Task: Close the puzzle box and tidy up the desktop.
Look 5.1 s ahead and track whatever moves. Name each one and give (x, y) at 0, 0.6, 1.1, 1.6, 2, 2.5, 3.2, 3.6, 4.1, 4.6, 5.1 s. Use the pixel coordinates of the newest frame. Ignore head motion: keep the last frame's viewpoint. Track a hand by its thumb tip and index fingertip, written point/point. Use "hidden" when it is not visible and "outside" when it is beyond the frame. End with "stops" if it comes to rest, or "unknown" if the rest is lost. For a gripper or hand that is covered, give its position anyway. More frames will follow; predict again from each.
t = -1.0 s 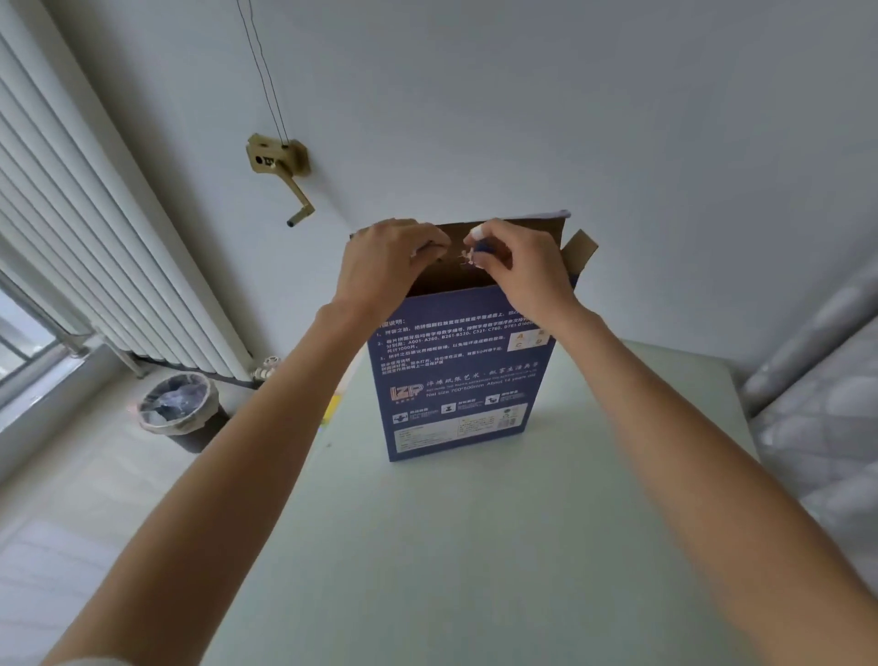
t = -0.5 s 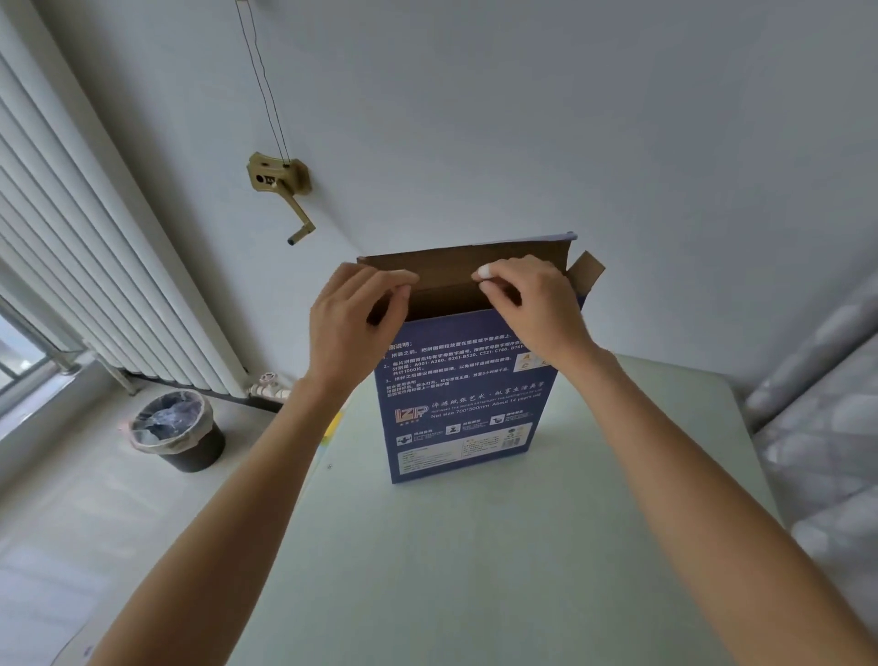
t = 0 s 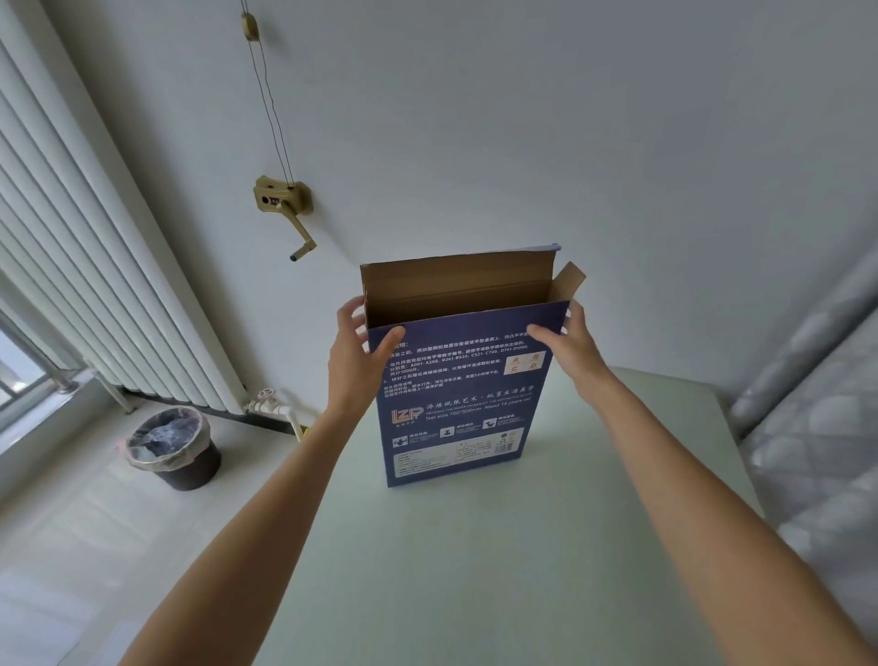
blue jigsaw puzzle box: (461, 380) (595, 425) (600, 421) (597, 423) stops
left hand: (400, 325)/(365, 298) (534, 351)/(523, 329) (542, 294)/(536, 280) (541, 324)/(533, 311) (537, 325)/(529, 317) (596, 357)/(627, 326) (566, 357)/(617, 331) (570, 354)/(619, 334) (575, 355)/(618, 337) (583, 359)/(605, 337) (525, 324)/(504, 326)
right hand: (528, 320)/(551, 299) (729, 362)/(733, 368) (715, 350)/(735, 296) (727, 346)/(730, 335) (728, 348)/(732, 343) (728, 351)/(736, 347) (744, 355)/(755, 340) (741, 353)/(751, 348) (752, 368)/(755, 363) (701, 383)/(689, 348) (729, 337)/(730, 344)

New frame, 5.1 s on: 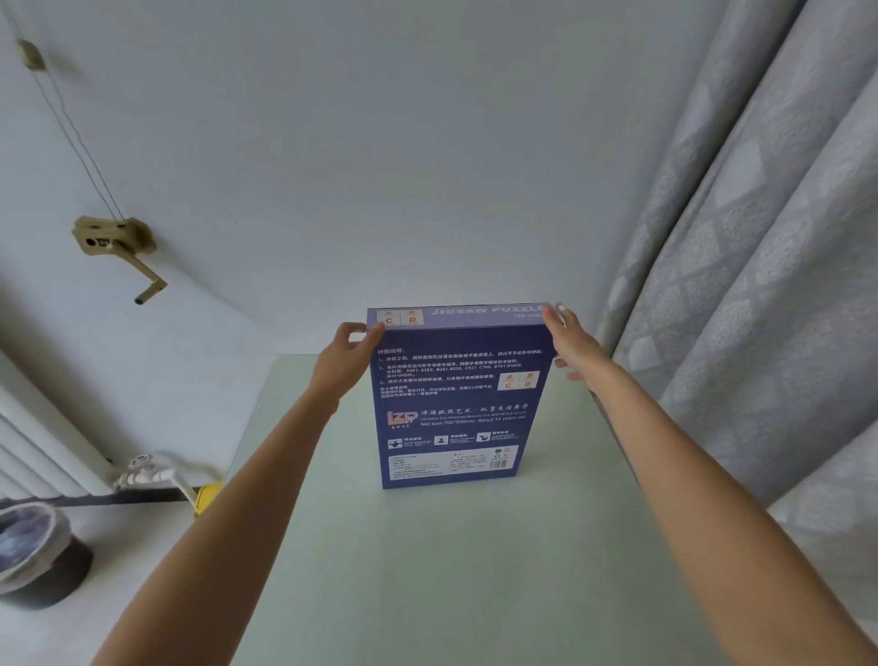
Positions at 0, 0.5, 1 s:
blue jigsaw puzzle box: (456, 395) (474, 400) (458, 489)
left hand: (380, 323)/(367, 329) (395, 381)/(382, 364) (399, 546)/(375, 516)
right hand: (542, 304)/(550, 311) (551, 395)/(565, 372) (522, 566)/(533, 531)

